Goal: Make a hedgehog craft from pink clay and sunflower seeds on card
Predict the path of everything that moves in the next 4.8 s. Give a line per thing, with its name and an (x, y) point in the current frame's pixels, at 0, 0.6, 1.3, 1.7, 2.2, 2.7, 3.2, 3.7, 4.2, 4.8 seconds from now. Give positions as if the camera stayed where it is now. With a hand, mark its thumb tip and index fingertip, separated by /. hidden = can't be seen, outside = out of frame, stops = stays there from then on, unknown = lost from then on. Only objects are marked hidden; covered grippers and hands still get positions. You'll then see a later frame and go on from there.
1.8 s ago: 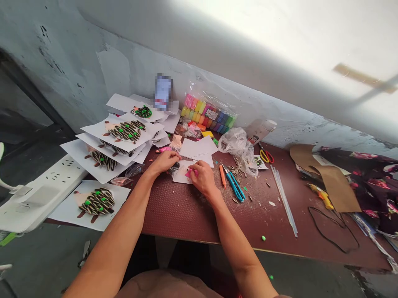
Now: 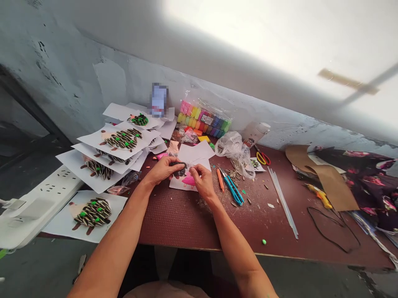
black clay in clear wrapper: (180, 171) (181, 171) (183, 171) (184, 173) (183, 174) (180, 170) (176, 168) (174, 167) (172, 169) (172, 169)
left hand: (187, 167)/(183, 168) (186, 167)/(186, 167) (189, 168)/(187, 170) (191, 169)/(188, 170) (193, 169)/(189, 171) (188, 164)/(184, 165) (186, 162)/(180, 162) (183, 156)/(180, 162) (179, 153)/(179, 161) (179, 154)/(178, 159)
right hand: (191, 167)/(191, 175) (189, 170)/(187, 173) (192, 171)/(190, 171) (189, 171)/(187, 169) (190, 171)/(189, 172) (197, 170)/(193, 171) (195, 169)/(193, 173) (198, 170)/(198, 176) stops

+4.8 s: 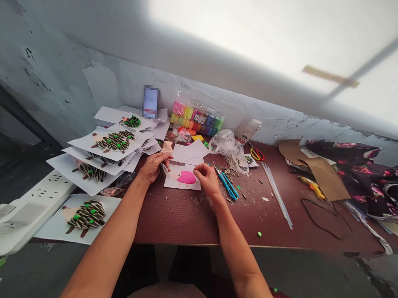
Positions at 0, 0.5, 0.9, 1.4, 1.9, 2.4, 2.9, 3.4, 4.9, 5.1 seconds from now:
black clay in clear wrapper: (165, 168) (162, 177) (159, 185) stops
left hand: (172, 153)/(171, 158) (175, 162)/(175, 163) (171, 165)/(175, 165) (169, 166)/(174, 163) (168, 162)/(172, 163) (168, 162)/(171, 161) (166, 167)/(171, 165) stops
right hand: (193, 170)/(194, 172) (195, 173)/(196, 176) (198, 173)/(199, 179) (198, 174)/(196, 174) (199, 175)/(196, 177) (198, 177)/(194, 177) (196, 179)/(193, 179) (195, 180)/(191, 180) (196, 179)/(195, 182) (196, 179)/(195, 183)

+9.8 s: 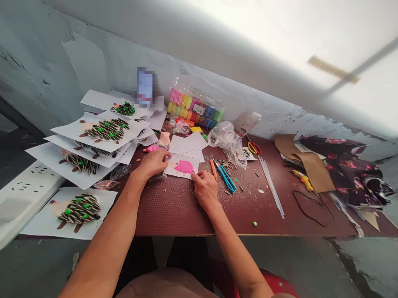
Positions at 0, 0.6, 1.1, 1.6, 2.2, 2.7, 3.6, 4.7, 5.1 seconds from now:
black clay in clear wrapper: (158, 177) (158, 177) (159, 177) (161, 181) (161, 181) (161, 181) (161, 182) (163, 175) (168, 157)
left hand: (163, 162)/(170, 158) (163, 162)/(170, 158) (164, 162)/(170, 158) (174, 171)/(176, 169) (173, 171)/(175, 166) (172, 171)/(174, 167) (173, 171)/(174, 168) (179, 159)/(174, 162) (173, 141)/(172, 145)
right hand: (197, 177)/(191, 175) (199, 174)/(192, 171) (196, 176)/(191, 175) (196, 174)/(192, 173) (195, 171)/(192, 172) (195, 171)/(191, 172) (201, 177)/(193, 171) (202, 168)/(196, 168) (176, 153)/(175, 156)

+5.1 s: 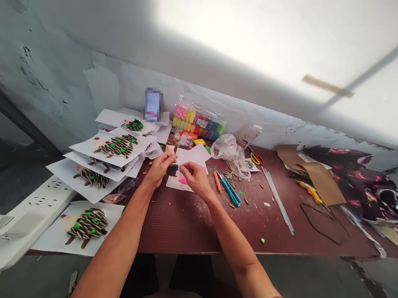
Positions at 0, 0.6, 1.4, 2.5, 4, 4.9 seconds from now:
black clay in clear wrapper: (172, 170) (181, 172) (183, 166) (186, 149) (182, 149) (182, 149)
brown clay in clear wrapper: (185, 142) (185, 142) (185, 142) (185, 142) (174, 160) (176, 164)
left hand: (178, 155)/(176, 158) (189, 170)/(184, 170) (188, 166)/(184, 162) (177, 166)/(181, 166) (181, 157)/(177, 159) (186, 163)/(182, 162)
right hand: (180, 166)/(179, 169) (193, 163)/(193, 172) (194, 164)/(193, 170) (194, 146)/(193, 145) (190, 162)/(188, 167) (190, 169)/(194, 168)

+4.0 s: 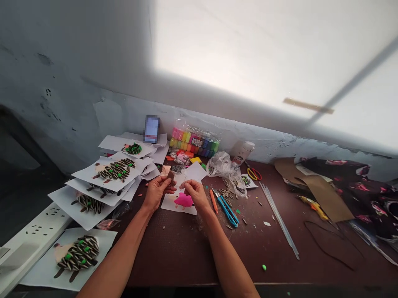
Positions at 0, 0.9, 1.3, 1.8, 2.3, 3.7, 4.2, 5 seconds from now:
brown clay in clear wrapper: (170, 180) (172, 184) (171, 185) (171, 186) (173, 184) (172, 186) (172, 187) (166, 187)
left hand: (174, 178)/(172, 179) (179, 184)/(176, 182) (176, 182)/(173, 181) (178, 182)/(175, 185) (180, 185)/(177, 183) (180, 188)/(176, 185) (181, 189)/(176, 186) (165, 182)/(169, 182)
right hand: (183, 182)/(182, 188) (184, 189)/(188, 188) (181, 188)/(183, 187) (181, 187)/(178, 187) (181, 188)/(179, 186) (178, 188)/(176, 189) (179, 190)/(177, 191) (186, 185)/(185, 187)

